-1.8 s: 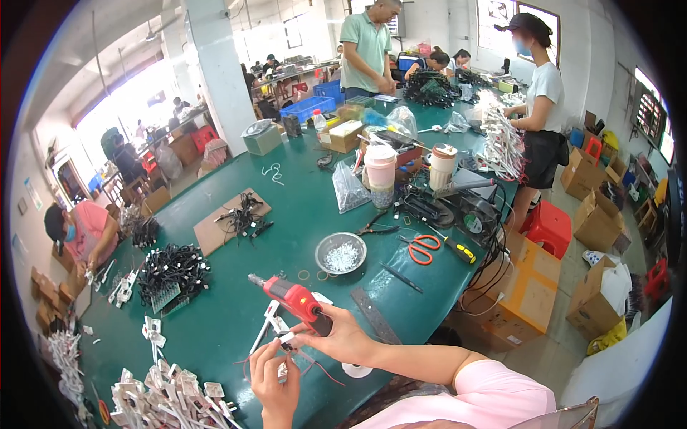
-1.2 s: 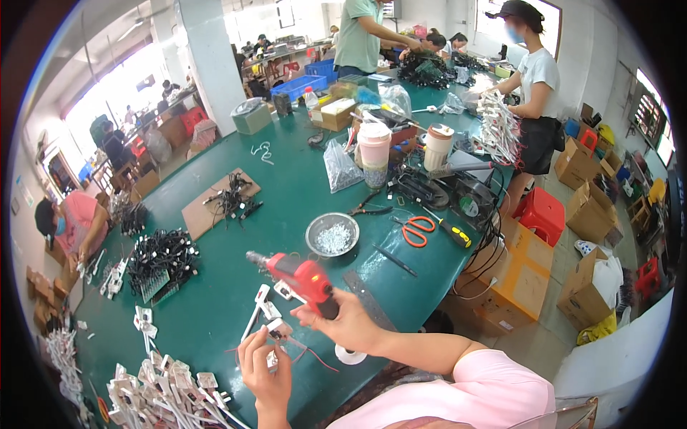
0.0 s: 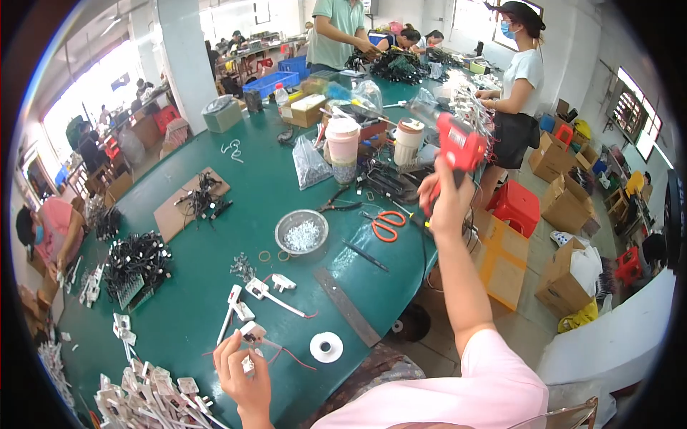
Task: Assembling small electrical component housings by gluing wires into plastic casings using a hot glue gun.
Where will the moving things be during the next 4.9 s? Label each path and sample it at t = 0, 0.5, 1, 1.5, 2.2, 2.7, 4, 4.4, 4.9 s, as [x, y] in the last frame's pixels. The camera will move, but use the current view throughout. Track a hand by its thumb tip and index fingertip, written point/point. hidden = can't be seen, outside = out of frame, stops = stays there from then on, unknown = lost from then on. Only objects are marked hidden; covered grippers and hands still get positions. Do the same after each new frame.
red pistol-grip soldering/glue gun: [457, 143] [411, 279] [394, 327] [391, 325] stops
left hand: [251, 352]/[247, 353] [257, 357]/[253, 357] [261, 349]/[256, 349] [266, 347]/[259, 348] [267, 348]/[261, 348] unknown
right hand: [442, 157]/[433, 161] [404, 308]/[382, 292] [392, 358]/[374, 342] [389, 355]/[373, 340] [388, 355]/[371, 342] [390, 357]/[374, 345] [384, 361]/[369, 346] [384, 362]/[364, 344] [383, 362]/[362, 341]

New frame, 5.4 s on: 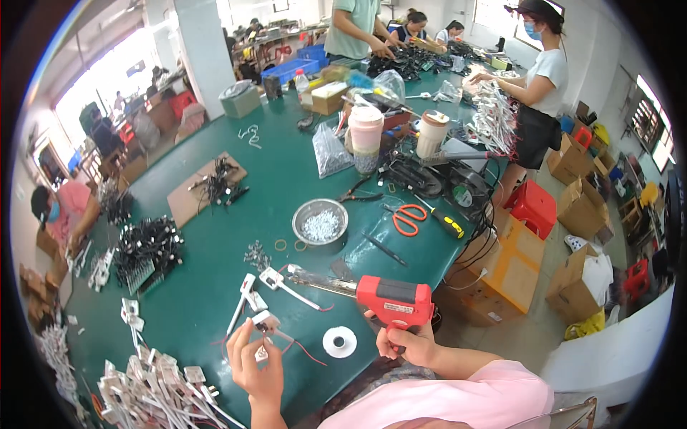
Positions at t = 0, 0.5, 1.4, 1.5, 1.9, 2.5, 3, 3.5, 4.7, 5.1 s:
red pistol-grip soldering/glue gun: [392, 300] [457, 223] [489, 196] [462, 211] [399, 253] [404, 254] [421, 242] [408, 246] [400, 247] [404, 256]
left hand: [264, 342]/[261, 342] [256, 340]/[255, 338] [258, 342]/[257, 341] [259, 343]/[255, 342] [258, 343]/[256, 341] [251, 345]/[251, 344] [264, 332]/[260, 331] [266, 333]/[259, 333] [238, 376]/[202, 328] outside
right hand: [387, 332]/[369, 311] [442, 249]/[428, 232] [471, 212]/[459, 196] [448, 232]/[435, 216] [391, 276]/[376, 267] [398, 279]/[382, 271] [414, 265]/[393, 260] [409, 268]/[390, 261] [391, 273]/[381, 258] [394, 277]/[382, 266]

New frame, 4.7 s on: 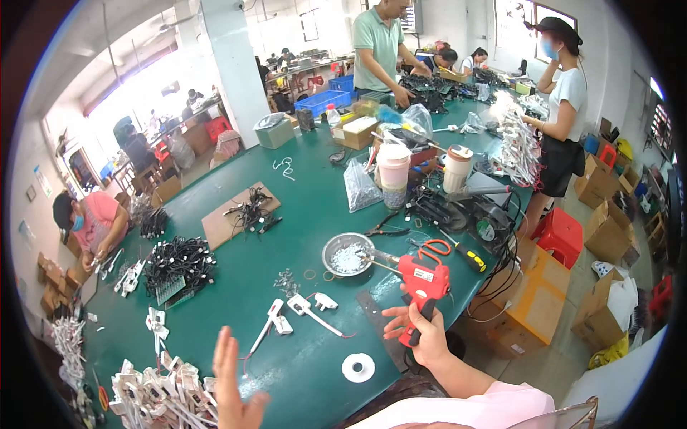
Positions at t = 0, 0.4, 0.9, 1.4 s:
left hand: [257, 386]/[229, 340] outside/[164, 407] outside [439, 332]/[417, 245]

